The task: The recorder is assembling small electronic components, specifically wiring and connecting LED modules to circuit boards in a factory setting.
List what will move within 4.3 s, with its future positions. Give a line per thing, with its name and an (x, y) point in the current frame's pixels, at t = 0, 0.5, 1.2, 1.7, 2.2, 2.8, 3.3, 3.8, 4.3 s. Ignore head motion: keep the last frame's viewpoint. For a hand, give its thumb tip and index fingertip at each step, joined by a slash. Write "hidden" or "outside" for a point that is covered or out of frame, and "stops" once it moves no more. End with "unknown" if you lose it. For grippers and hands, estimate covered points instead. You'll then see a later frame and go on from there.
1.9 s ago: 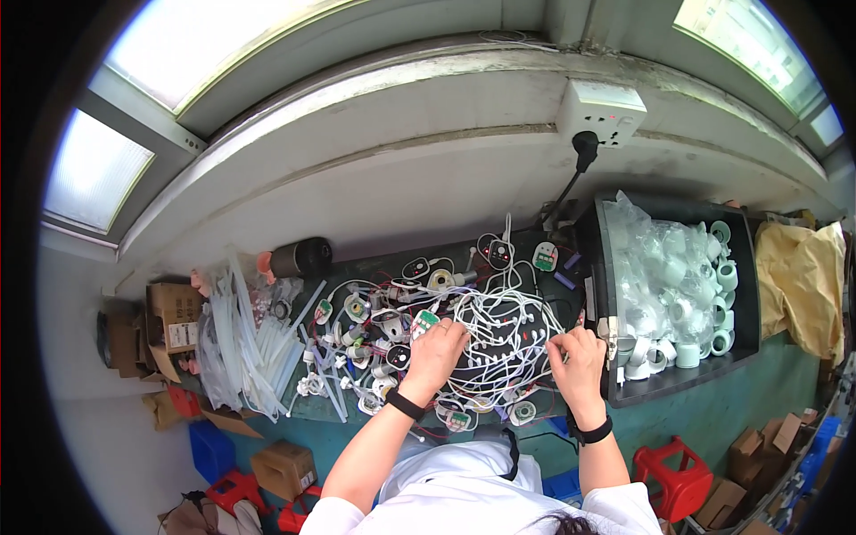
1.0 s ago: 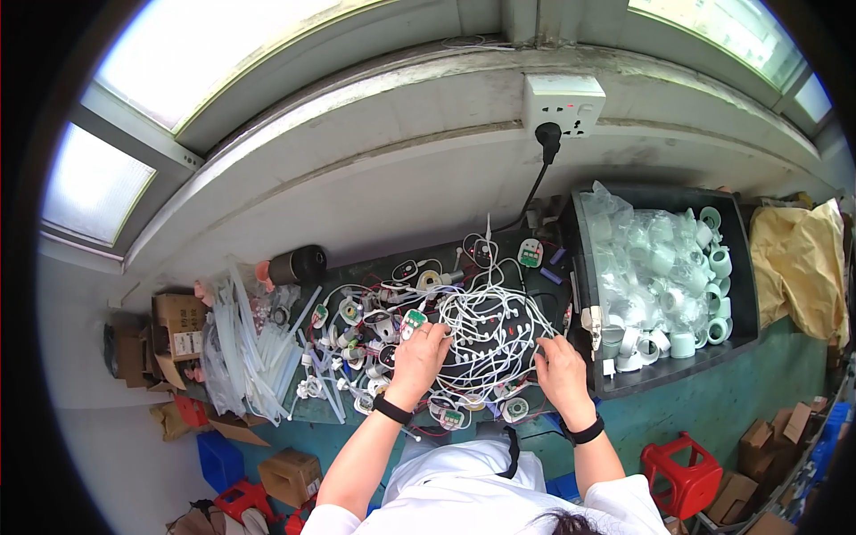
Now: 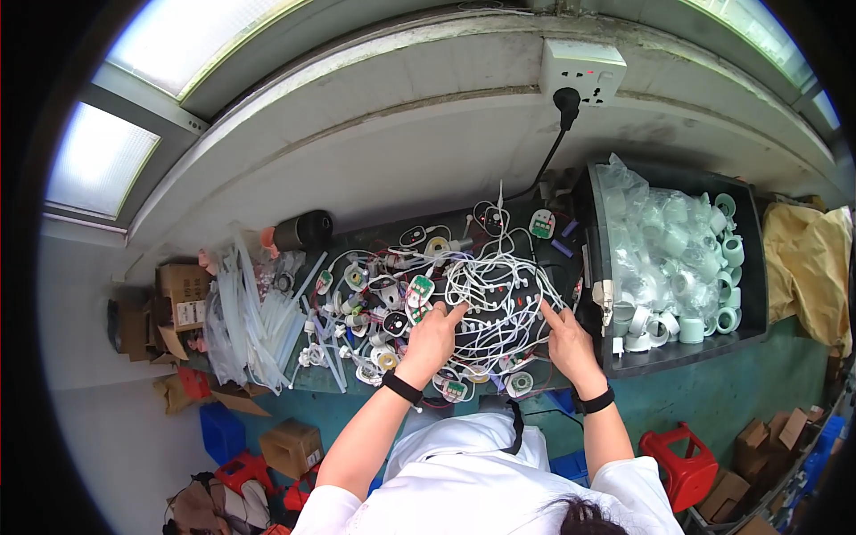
left hand: (446, 326)/(464, 308) (450, 321)/(465, 304) (431, 376)/(432, 363) (430, 404)/(434, 390) (422, 443)/(426, 432) (573, 481)/(581, 473) (663, 504)/(668, 499) (725, 477)/(727, 472) (726, 495)/(727, 490)
right hand: (558, 333)/(544, 299) (560, 332)/(545, 297) (559, 378)/(560, 373) (546, 420)/(550, 412) (536, 480)/(539, 476) (534, 523)/(534, 521) outside (586, 504)/(581, 502) (593, 516)/(592, 517)

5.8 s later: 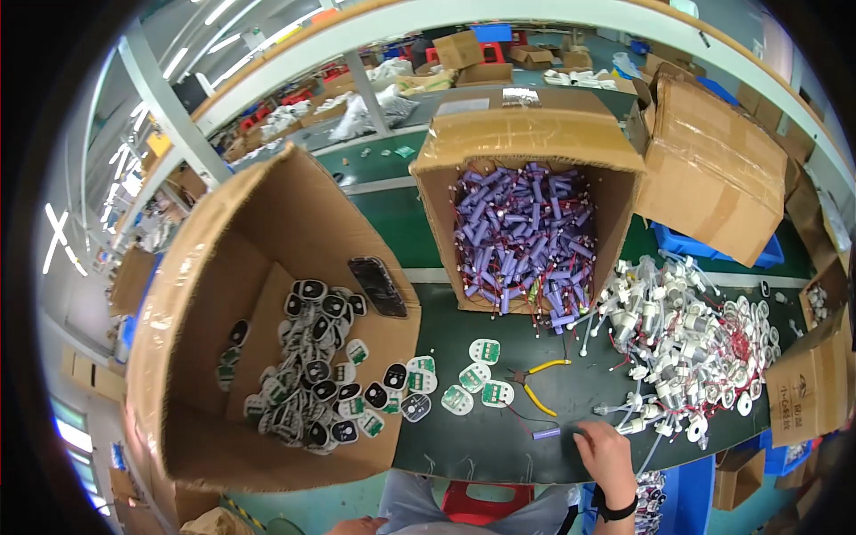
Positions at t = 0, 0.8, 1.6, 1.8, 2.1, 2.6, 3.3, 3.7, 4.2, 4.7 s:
white oval plate with green circuit board: (484, 352) (484, 352) (484, 352) (484, 352) (484, 352) (482, 348) (466, 459) (445, 433) (435, 432) (436, 436)
left hand: outside/(389, 524) (465, 468)/(470, 456) (407, 487)/(409, 470) (342, 509)/(336, 489) outside outside (472, 445)/(461, 418) (460, 426)/(463, 418) (454, 425)/(451, 409) (458, 423)/(453, 409)
right hand: (583, 436)/(587, 426) (491, 399)/(481, 380) (494, 344)/(483, 330) (502, 345)/(501, 326) (503, 353)/(507, 329) (494, 345)/(505, 319) (500, 429)/(490, 412) (511, 382)/(510, 367) (565, 317)/(566, 305) (515, 380)/(515, 369)

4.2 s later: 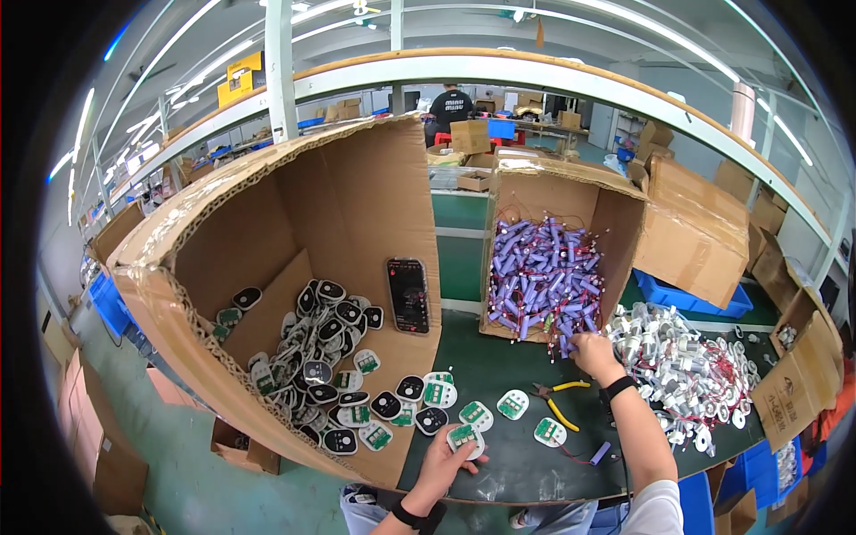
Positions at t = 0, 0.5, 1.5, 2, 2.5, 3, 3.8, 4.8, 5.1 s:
purple battery with wire lead: hidden (561, 381) (527, 454) (516, 463) hidden hidden hidden hidden hidden
left hand: (474, 444)/(469, 430) (479, 442)/(472, 428) (456, 428)/(461, 419) (446, 428)/(454, 421) (457, 432)/(461, 425) (461, 434)/(466, 423) stops
right hand: (574, 354)/(574, 343) (553, 380)/(552, 371) (506, 420)/(495, 412) (484, 429)/(486, 429) (481, 433)/(478, 432) (481, 438)/(480, 435) (477, 440)/(480, 439) (476, 442)/(481, 440) (472, 440)/(474, 438)

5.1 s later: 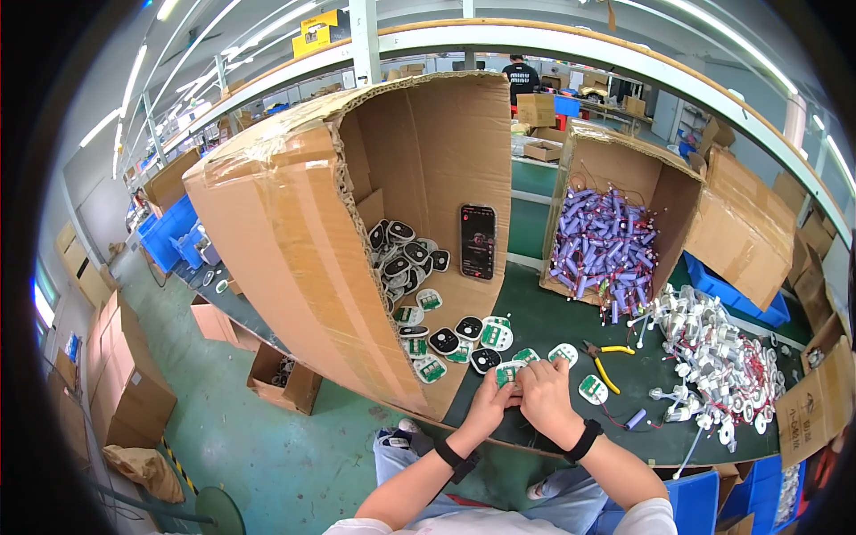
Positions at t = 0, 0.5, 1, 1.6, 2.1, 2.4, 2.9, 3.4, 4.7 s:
white oval plate with green circuit board: (507, 374) (510, 374) (523, 377) (517, 378) (517, 380) (524, 383) (546, 397) hidden (627, 369)
white oval plate with green circuit board: (594, 389) (594, 389) (594, 389) (594, 389) (594, 389) (594, 389) (592, 389) (601, 361) (601, 361)
purple battery with wire lead: hidden hidden (559, 410) (555, 421) (559, 425) (577, 417) (598, 402) (617, 387) (617, 387)
yellow-handled cutting pliers: (602, 357) (602, 357) (602, 357) (602, 357) (602, 357) (602, 357) (602, 357) (625, 345) (627, 344)
left hand: (513, 385)/(516, 371) (515, 381)/(518, 371) (522, 385)/(526, 379) (514, 383)/(520, 377) (513, 387)/(519, 381) (520, 391)/(524, 383) (534, 404)/(532, 383) (532, 405)/(538, 393) (538, 404)/(542, 397)
right hand: (522, 386)/(525, 383) (523, 385)/(525, 383) (564, 424)/(575, 409) (555, 429)/(562, 418) (557, 431)/(563, 422) (575, 422)/(582, 414) (584, 422)/(602, 393) (617, 369)/(612, 363) (616, 307)/(626, 307)

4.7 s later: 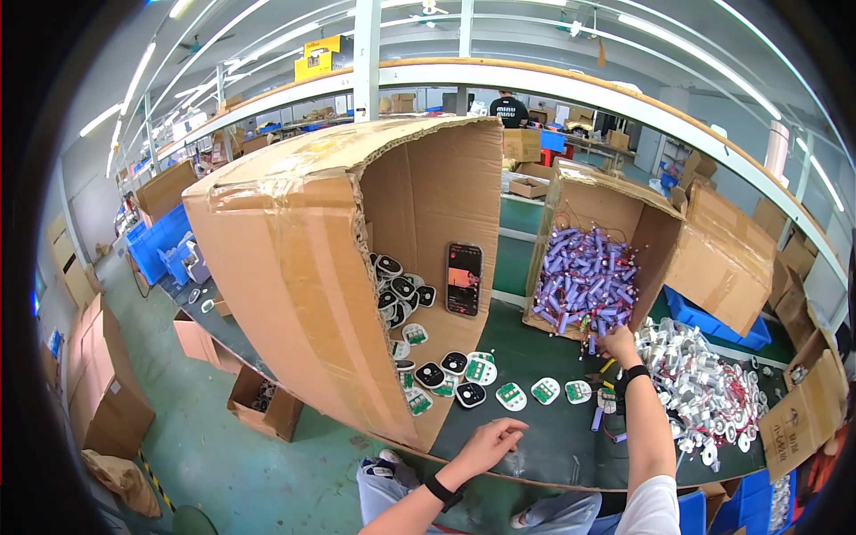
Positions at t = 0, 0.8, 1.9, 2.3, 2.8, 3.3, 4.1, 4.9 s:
white oval plate with green circuit board: (511, 396) (511, 396) (511, 396) (514, 398) (504, 421) stops
purple battery with wire lead: hidden hidden (523, 453) (533, 445) (542, 450) (592, 422) (562, 451) (560, 453)
left hand: (520, 435)/(524, 428) (512, 424)/(522, 415) (533, 440)/(532, 433) (517, 416)/(515, 395) (512, 434)/(506, 403) (503, 441)/(500, 417) (499, 426)/(501, 407) (499, 429)/(500, 406)
right hand: (595, 340)/(605, 340) (523, 446)/(527, 438) (523, 413)/(521, 410) (539, 413)/(534, 411) (557, 428)/(559, 421) (595, 406)/(596, 404) (511, 435)/(512, 433) (512, 442)/(512, 438)

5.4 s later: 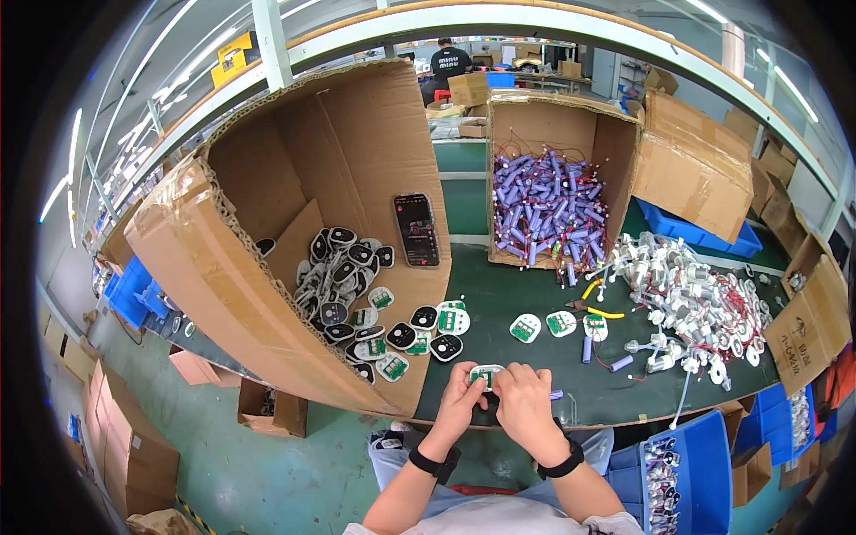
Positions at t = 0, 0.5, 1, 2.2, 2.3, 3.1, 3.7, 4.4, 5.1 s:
white oval plate with green circuit board: (486, 377) (486, 376) (480, 374) (481, 374) (480, 374) (483, 372) (488, 370) (488, 371) (464, 363)
purple battery with wire lead: (554, 395) (557, 393) (553, 391) (551, 392) (550, 392) (547, 391) (521, 390) (520, 394) (520, 398)
left hand: (482, 377)/(482, 367) (490, 384)/(491, 371) (482, 382)/(484, 373) (482, 383)/(484, 372) (482, 383)/(484, 372) (481, 380)/(482, 367) (475, 374)/(485, 371) (477, 375)/(487, 371) (455, 367)/(465, 360)
right hand: (503, 388)/(501, 387) (504, 389)/(503, 386) (493, 393)/(496, 386) (491, 391)/(493, 387) (490, 391)/(493, 386) (489, 386)/(491, 383) (506, 387)/(517, 376) (506, 387)/(512, 386) (710, 351)/(711, 347)

